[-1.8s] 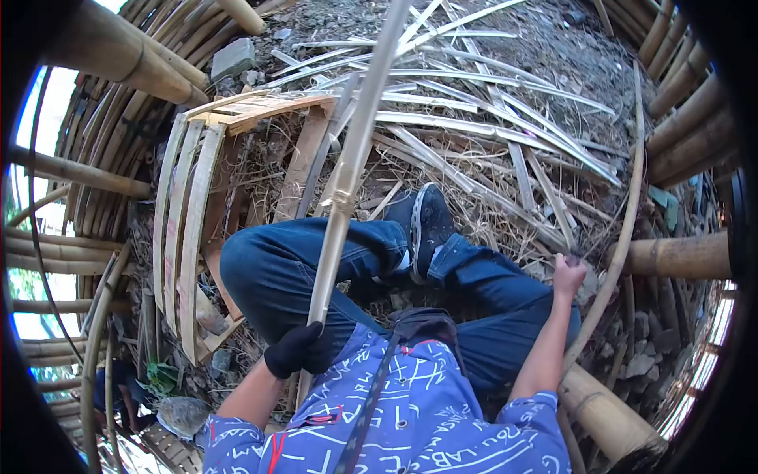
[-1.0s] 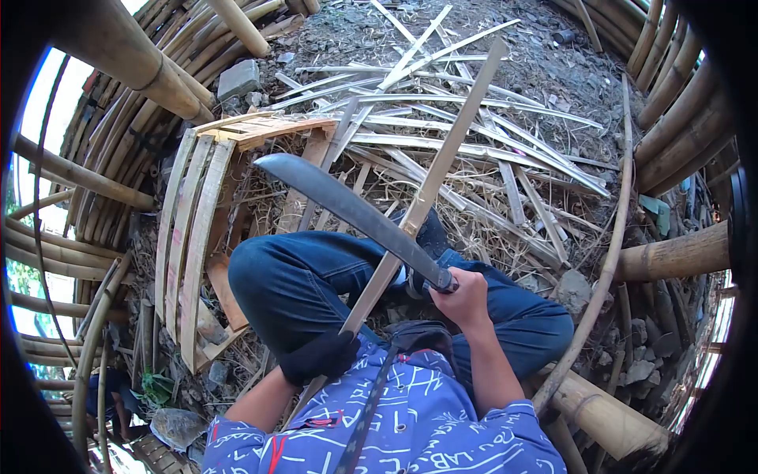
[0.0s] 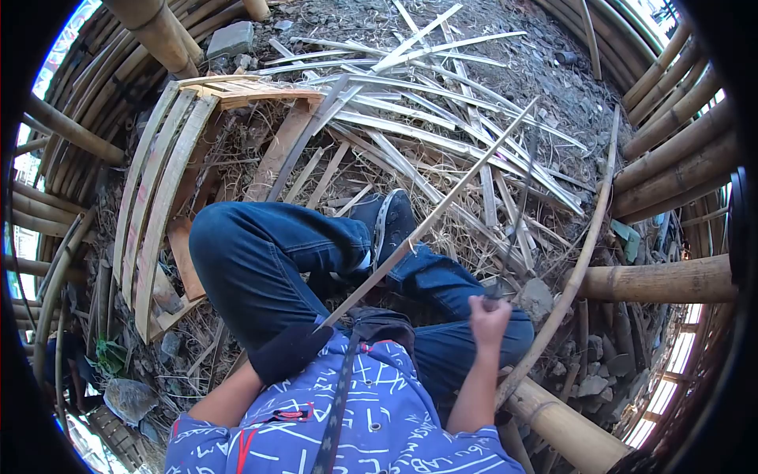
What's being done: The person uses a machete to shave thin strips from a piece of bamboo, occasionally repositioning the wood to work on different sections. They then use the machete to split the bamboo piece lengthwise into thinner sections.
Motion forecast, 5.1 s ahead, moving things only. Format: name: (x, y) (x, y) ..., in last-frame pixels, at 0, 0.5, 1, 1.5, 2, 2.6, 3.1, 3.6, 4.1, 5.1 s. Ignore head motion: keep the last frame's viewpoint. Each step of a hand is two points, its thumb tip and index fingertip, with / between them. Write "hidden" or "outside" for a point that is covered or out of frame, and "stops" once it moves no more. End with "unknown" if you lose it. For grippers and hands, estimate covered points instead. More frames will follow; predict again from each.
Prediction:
machete: (521, 213) (355, 217) (394, 227) (503, 223) (497, 220) (482, 207) (376, 230) (418, 194) (392, 225) (543, 195)
long flat bamboo strip: (412, 241) (411, 244) (431, 258) (440, 255) (438, 246) (422, 249) (429, 261) (407, 274) (402, 271) (390, 265)
left hand: (324, 339)/(325, 337) (325, 338)/(327, 335) (333, 338)/(329, 339) (333, 343)/(336, 335) (334, 338)/(336, 331) (327, 323)/(316, 338) (317, 340)/(314, 339) (319, 338)/(318, 339) (308, 337)/(301, 343) (304, 331)/(299, 337)
right hand: (472, 293)/(476, 301) (401, 310)/(418, 311) (439, 298)/(451, 301) (392, 295)/(400, 303) (393, 308)/(400, 312) (437, 300)/(444, 310) (446, 295)/(457, 303) (461, 285)/(469, 293) (453, 283)/(460, 286) (517, 263)/(520, 272)

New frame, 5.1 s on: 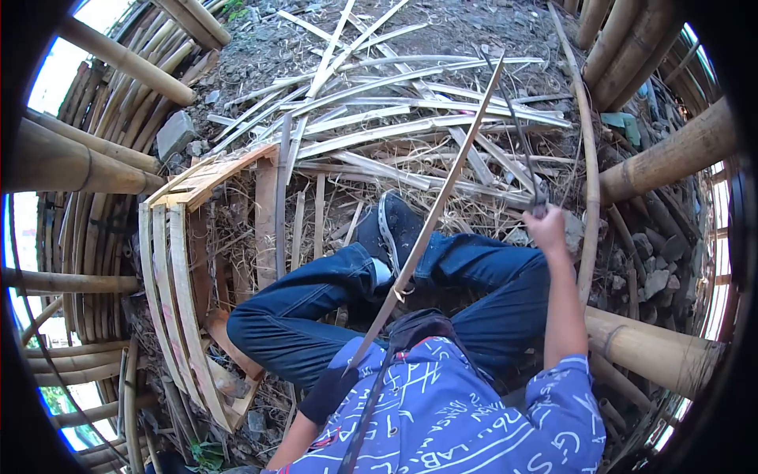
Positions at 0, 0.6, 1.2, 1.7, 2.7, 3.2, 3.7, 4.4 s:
machete: (519, 133) (450, 186) (516, 175) (539, 168) (352, 245) (478, 190) (507, 219) (460, 238)
long flat bamboo strip: (406, 273) (390, 220) (415, 244) (447, 272) (377, 292) (385, 315) (427, 308) (306, 351)
left hand: (356, 367)/(355, 373) (366, 337)/(361, 314) (383, 337)/(371, 329) (385, 350)/(375, 328) (374, 313)/(356, 315) (380, 323)/(370, 322) (329, 383)/(313, 353) (308, 369)/(303, 364)
right hand: (526, 211)/(533, 218) (480, 252)/(489, 255) (474, 246)/(479, 261) (457, 250)/(471, 258) (436, 290)/(447, 289) (450, 265)/(456, 272) (458, 264)/(452, 262) (437, 269)/(423, 256)

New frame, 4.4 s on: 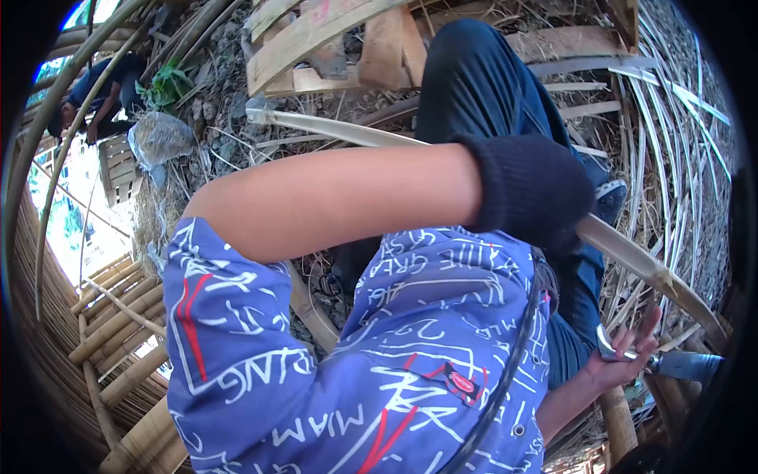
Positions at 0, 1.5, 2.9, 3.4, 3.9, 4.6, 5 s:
machete: (681, 365) (685, 367) (680, 242) (643, 234) (645, 325) (692, 249) (689, 255)
long flat bamboo strip: (604, 239) (631, 298) (639, 300) (631, 308) (630, 269) (636, 287) (627, 322)
left hand: (560, 233)/(549, 211) (625, 296)/(606, 282) (620, 309)/(620, 291) (610, 315)/(612, 296) (606, 289)/(600, 269) (615, 304)/(607, 278) (597, 341)/(591, 315)
right hand: (653, 335)/(654, 313) (653, 336)/(647, 348) (615, 318)/(613, 323) (610, 324)/(610, 328) (617, 341)/(614, 345) (615, 330)/(621, 330) (617, 341)/(624, 345)

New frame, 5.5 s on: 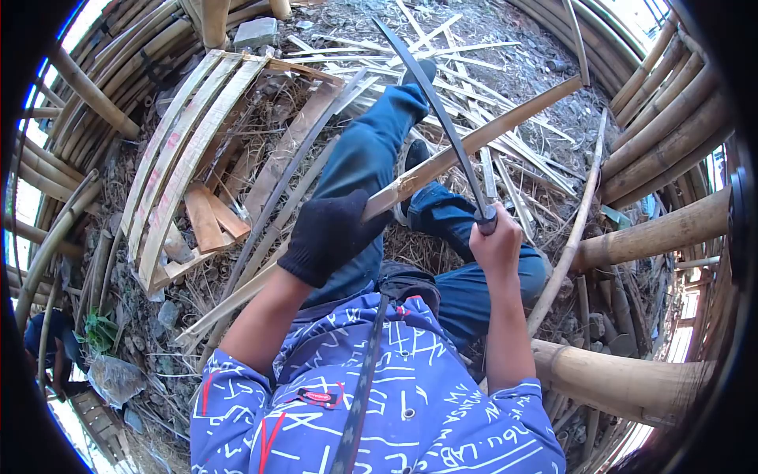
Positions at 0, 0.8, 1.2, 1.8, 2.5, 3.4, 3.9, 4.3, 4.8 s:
machete: (441, 118) (465, 109) (365, 130) (375, 118) (392, 103) (374, 121) (453, 111) (367, 118) (391, 93)
long flat bamboo strip: (400, 190) (382, 163) (380, 162) (380, 163) (391, 154) stops
left hand: (388, 215)/(361, 211) (378, 185)/(357, 186) (376, 184)/(358, 187) (378, 183)/(359, 186) (390, 173)/(366, 178) (388, 169)/(366, 172) stops
right hand: (480, 218)/(486, 214) (485, 180)/(489, 176) (447, 168)/(453, 162) (460, 151)/(462, 145) (472, 145)/(473, 141) (457, 150)/(462, 142) (463, 138)/(468, 138) (448, 148)/(454, 142) (452, 146)/(455, 146)

